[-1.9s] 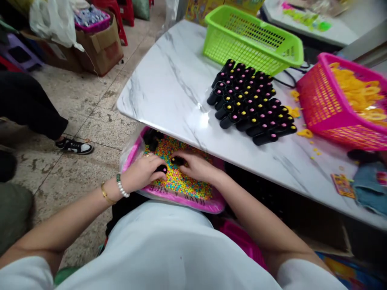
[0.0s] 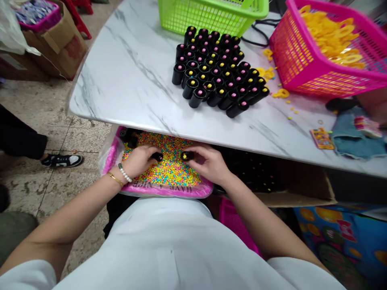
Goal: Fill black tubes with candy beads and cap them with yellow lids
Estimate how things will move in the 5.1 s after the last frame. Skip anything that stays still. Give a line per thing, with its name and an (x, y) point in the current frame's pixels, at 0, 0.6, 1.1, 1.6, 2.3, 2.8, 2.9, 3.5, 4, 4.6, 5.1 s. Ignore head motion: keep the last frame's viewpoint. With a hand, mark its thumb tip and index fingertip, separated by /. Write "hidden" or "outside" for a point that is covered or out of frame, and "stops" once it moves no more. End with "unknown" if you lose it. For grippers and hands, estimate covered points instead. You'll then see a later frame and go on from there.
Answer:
black tube with pink tip: (157, 157) (161, 161) (149, 163) (153, 170) (163, 179) (164, 188) (162, 182) (158, 172) (157, 167) (150, 164) (153, 165)
black tube with yellow tip: (187, 155) (185, 156) (173, 166) (180, 163) (172, 172) (181, 172) (185, 171) (186, 163) (185, 161) (184, 164) (182, 167)
left hand: (156, 159)/(161, 154) (160, 163)/(166, 159) (149, 170)/(149, 159) (154, 175)/(156, 164) (168, 188)/(168, 174) (163, 193)/(168, 181) (161, 189)/(165, 175) (158, 178)/(162, 167) (157, 172)/(161, 162) (151, 169)/(154, 160) (153, 171)/(158, 160)
right hand: (189, 161)/(183, 152) (187, 161)/(182, 152) (174, 171)/(166, 166) (184, 165)/(176, 161) (180, 176)/(169, 173) (180, 186)/(183, 170) (182, 183)/(186, 168) (186, 168)/(183, 158) (184, 165)/(182, 155) (185, 170)/(181, 159) (181, 173)/(181, 162)

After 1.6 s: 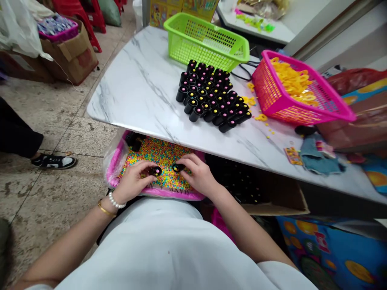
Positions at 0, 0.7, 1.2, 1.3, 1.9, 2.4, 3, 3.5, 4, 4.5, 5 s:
black tube with pink tip: (155, 171) (164, 178) (165, 184) (164, 180) (159, 174) (159, 169) (151, 166) (155, 166) (155, 164) (161, 167) (173, 154)
black tube with yellow tip: (178, 168) (172, 174) (180, 175) (184, 174) (184, 168) (183, 166) (182, 169) (181, 171) (180, 165) (184, 167) (202, 155)
left hand: (155, 176)/(158, 167) (168, 188)/(169, 176) (165, 190)/(170, 180) (163, 187)/(167, 175) (160, 178)/(164, 169) (158, 173)/(163, 164) (153, 170)/(155, 162) (155, 172)/(160, 162) (153, 166)/(158, 163) (159, 170)/(165, 165) (170, 155)/(176, 144)
right hand: (183, 168)/(176, 165) (180, 177)/(170, 174) (179, 186)/(182, 173) (181, 184)/(185, 172) (184, 172)/(182, 163) (182, 169)/(181, 160) (183, 174)/(181, 163) (180, 175)/(180, 166) (181, 169)/(178, 160) (184, 172)/(184, 163) (199, 157)/(202, 147)

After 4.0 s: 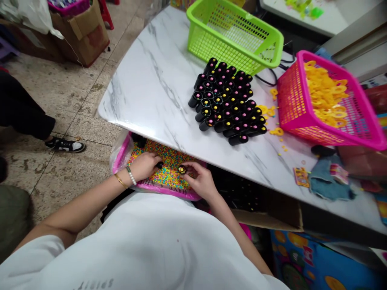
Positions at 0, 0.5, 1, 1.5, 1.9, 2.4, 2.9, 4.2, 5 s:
black tube with pink tip: (158, 165) (164, 169) (178, 167) (194, 117) (197, 119) stops
black tube with yellow tip: (183, 170) (187, 173) (207, 168) (222, 135) stops
black tube with yellow tip: hidden hidden hidden hidden hidden hidden (145, 161) (161, 169) (169, 177)
black tube with yellow tip: hidden hidden hidden hidden hidden hidden (160, 157) (179, 172) (184, 180)
left hand: (157, 167)/(162, 165) (162, 173)/(169, 168) (175, 169)/(182, 160) (196, 122)/(196, 114) (151, 168)/(150, 169) (135, 142)/(136, 136) (142, 158)/(142, 153) (160, 174)/(164, 167) (166, 182)/(172, 176)
right hand: (184, 175)/(181, 166) (186, 180)/(187, 171) (203, 171)/(207, 163) (223, 144)/(230, 143) (185, 175)/(183, 174) (138, 136)/(130, 135) (158, 160)/(155, 153) (180, 177)/(178, 169) (182, 187)/(181, 175)

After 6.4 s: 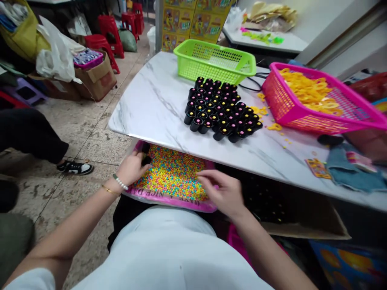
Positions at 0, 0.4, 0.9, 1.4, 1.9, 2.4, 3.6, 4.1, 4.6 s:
black tube with yellow tip: (146, 160) (141, 163) (149, 172) (147, 167) (162, 167) (161, 174) (163, 179) (166, 180) (170, 183)
black tube with pink tip: (145, 148) (143, 151) (156, 157) (168, 163) (182, 170) (188, 173) (186, 177) (185, 179) (185, 186)
left hand: (151, 164)/(147, 161) (141, 165)/(141, 159) (148, 176)/(149, 168) (148, 170)/(149, 166) (161, 170)/(165, 168) (161, 179)/(163, 170) (164, 185)/(167, 176) (168, 185)/(171, 178) (170, 187)/(175, 180)
right hand: (204, 177)/(201, 175) (143, 154)/(137, 152) unknown

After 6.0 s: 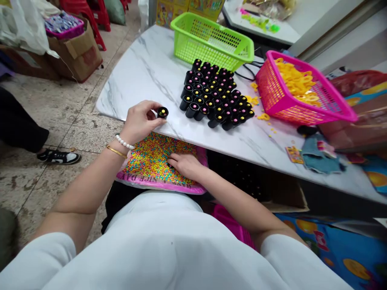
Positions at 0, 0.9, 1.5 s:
black tube with yellow tip: (162, 113) (165, 106) (183, 96)
black tube with pink tip: (172, 167) (254, 128) (251, 117)
left hand: (162, 121)/(163, 110) (168, 115)/(165, 106) (168, 119)/(166, 112)
right hand: (173, 164)/(169, 164) (242, 138)/(244, 129) (254, 138)/(253, 137)

